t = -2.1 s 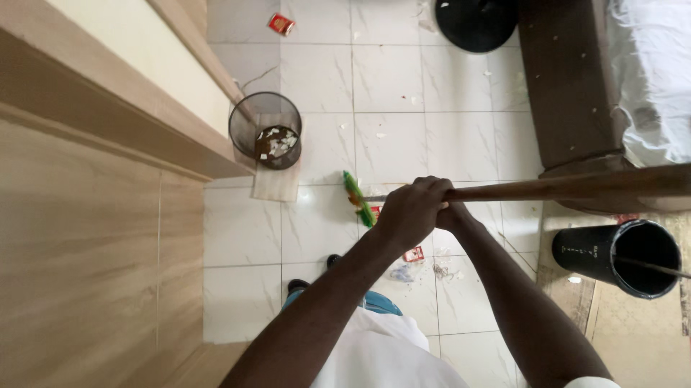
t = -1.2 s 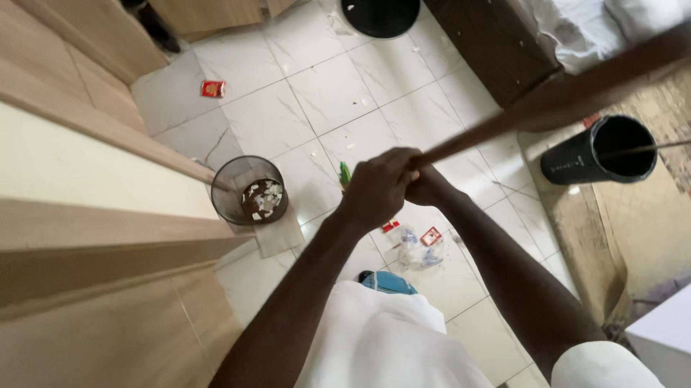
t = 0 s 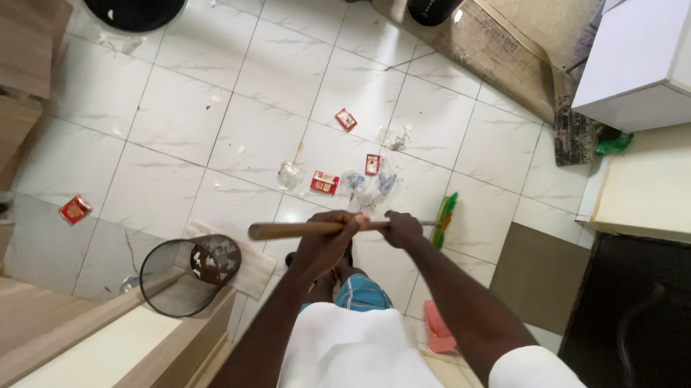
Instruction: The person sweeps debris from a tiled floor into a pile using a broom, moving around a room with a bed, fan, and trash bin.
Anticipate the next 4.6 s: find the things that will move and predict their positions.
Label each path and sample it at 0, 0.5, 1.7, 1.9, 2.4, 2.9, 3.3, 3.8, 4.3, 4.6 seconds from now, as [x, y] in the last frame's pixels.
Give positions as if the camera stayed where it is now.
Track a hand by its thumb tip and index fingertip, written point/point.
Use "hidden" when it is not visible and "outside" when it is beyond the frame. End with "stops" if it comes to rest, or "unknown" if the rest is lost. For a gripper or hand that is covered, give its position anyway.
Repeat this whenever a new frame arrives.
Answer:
wooden-handled broom with green head: [369, 225] [312, 205] [262, 241] [252, 244] [196, 223] [284, 276] [255, 231] [308, 288] [297, 289] [328, 312]
left hand: [360, 218]/[363, 222] [306, 194]/[319, 206] [206, 239]/[196, 265] [200, 242]/[186, 268] [107, 229]/[114, 250] [268, 267]/[248, 285] [225, 240]/[213, 258] [297, 294]/[278, 314] [299, 366]/[282, 369] [326, 336]/[321, 347]
right hand: [378, 227]/[386, 216] [312, 197]/[323, 207] [286, 236]/[295, 241] [274, 238]/[282, 245] [229, 224]/[239, 225] [308, 267]/[315, 273] [275, 219]/[280, 227] [316, 276]/[318, 287] [299, 256]/[300, 262] [338, 298]/[344, 301]

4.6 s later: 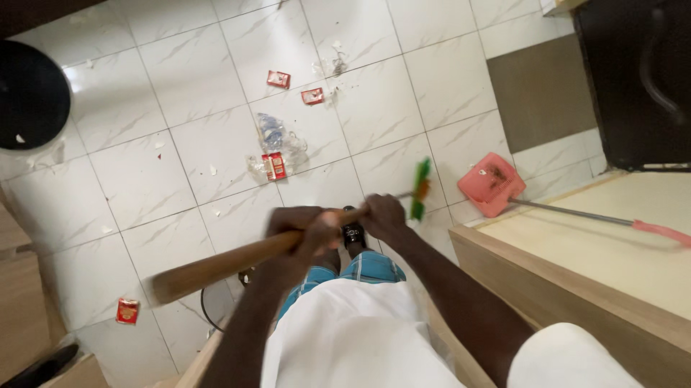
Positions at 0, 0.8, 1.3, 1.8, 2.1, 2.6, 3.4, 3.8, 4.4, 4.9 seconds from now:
wooden-handled broom with green head: [345, 218] [261, 190] [203, 199] [172, 169] [276, 98] [283, 60] [278, 87] [178, 147] [210, 160] [157, 181]
left hand: [331, 217]/[338, 231] [236, 198]/[237, 228] [122, 201]/[140, 229] [17, 156]/[64, 202] [212, 67]/[234, 84] outside/[255, 22] [217, 37]/[224, 73] [105, 93]/[113, 141] [124, 151]/[134, 193] [7, 189]/[34, 241]
right hand: [358, 211]/[365, 211] [275, 175]/[287, 184] [238, 191]/[248, 187] [227, 169]/[234, 162] [310, 101]/[311, 96] [302, 86]/[303, 82] [301, 101]/[310, 99] [209, 160]/[218, 156] [241, 160]/[253, 158] [216, 172]/[220, 168]

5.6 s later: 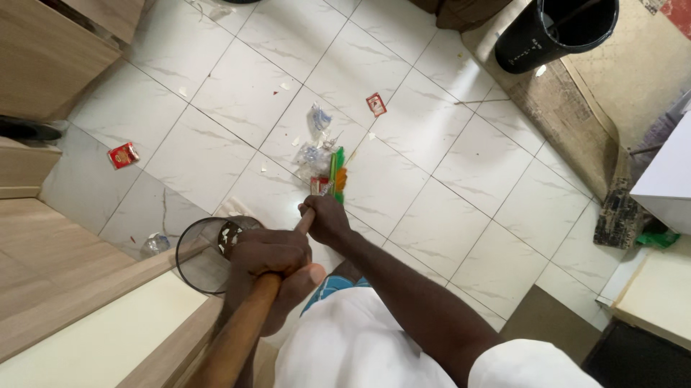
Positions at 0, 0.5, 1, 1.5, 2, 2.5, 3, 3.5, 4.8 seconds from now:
wooden-handled broom with green head: [302, 225] [405, 213] [444, 168] [550, 157] [579, 110] [579, 120] [530, 90] [531, 65] [495, 106]
left hand: [322, 270]/[284, 285] [416, 226]/[413, 235] [524, 170]/[518, 175] [627, 126]/[618, 135] outside outside/[681, 99] [654, 45]/[641, 67] [636, 2]/[618, 32] [596, 70]/[578, 88]
right hand: [300, 210]/[307, 214] [413, 210]/[418, 206] [414, 164]/[421, 170] [521, 166]/[529, 173] [513, 122]/[513, 129] [534, 143]/[541, 141] [490, 107]/[499, 98] [490, 83]/[498, 85] [457, 128]/[462, 120]

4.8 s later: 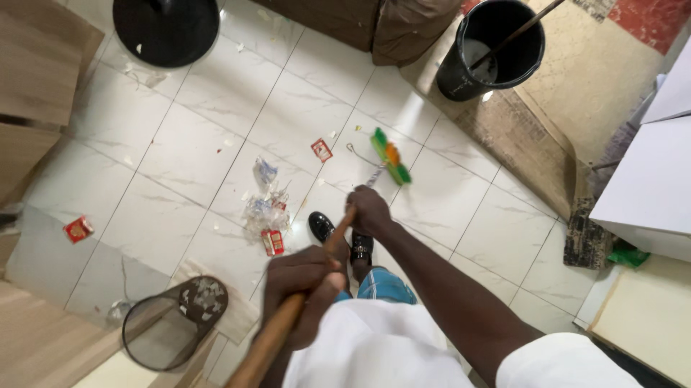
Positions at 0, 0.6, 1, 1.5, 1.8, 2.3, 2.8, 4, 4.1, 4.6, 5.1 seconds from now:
wooden-handled broom with green head: [339, 232] [380, 268] [366, 273] [344, 296] [298, 287] [229, 273] [147, 298] [232, 164] [225, 168] [336, 132] [235, 187]
left hand: [339, 279]/[328, 294] [371, 334]/[351, 334] [386, 352]/[362, 361] outside [273, 365]/[250, 376] [128, 366]/[121, 381] outside [123, 124]/[176, 183] [62, 144]/[152, 197] [288, 114]/[303, 142] [157, 191]/[180, 221]
right hand: [347, 216]/[350, 209] [382, 238]/[387, 241] [360, 243]/[365, 245] [349, 248]/[357, 254] [314, 248]/[320, 253] [267, 228]/[273, 231] [197, 260]/[202, 257] [261, 168]/[265, 164] [257, 167]/[265, 164] [352, 127]/[365, 125] [264, 172]/[269, 169]

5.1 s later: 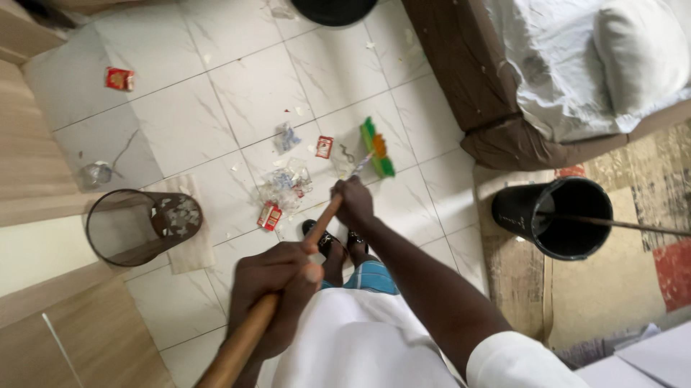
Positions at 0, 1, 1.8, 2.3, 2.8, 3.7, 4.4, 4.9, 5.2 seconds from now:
wooden-handled broom with green head: [322, 222] [201, 251] [190, 240] [316, 146] [353, 50] [365, 18] [387, 14] [340, 13] [368, 7]
left hand: [322, 268]/[311, 291] [97, 327]/[88, 348] [60, 314]/[65, 333] [266, 142]/[261, 168] outside outside outside outside outside
right hand: [331, 196]/[337, 197] [245, 224]/[248, 220] [239, 219]/[242, 215] [346, 144]/[347, 139] [345, 87]/[344, 82] [362, 55]/[363, 54] [391, 48]/[397, 50] [344, 57]/[346, 54] [376, 33]/[379, 34]

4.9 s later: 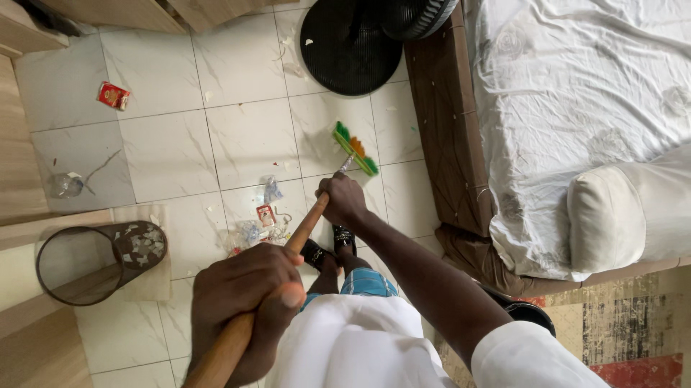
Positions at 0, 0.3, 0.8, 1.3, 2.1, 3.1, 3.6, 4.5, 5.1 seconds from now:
wooden-handled broom with green head: [308, 224] [342, 204] [309, 224] [358, 213] [270, 270] [236, 313] [194, 324] [268, 202] [241, 194]
left hand: [310, 284]/[288, 304] [327, 246]/[327, 262] [310, 269]/[295, 292] [343, 250]/[338, 266] outside outside outside [214, 243]/[183, 274] [182, 238]/[155, 281]
right hand: [323, 197]/[325, 195] [361, 175]/[363, 176] [325, 196]/[325, 194] [370, 193]/[371, 191] [294, 226]/[295, 223] [281, 261]/[282, 255] [239, 274]/[241, 270] [302, 183]/[300, 176] [274, 173]/[273, 170]

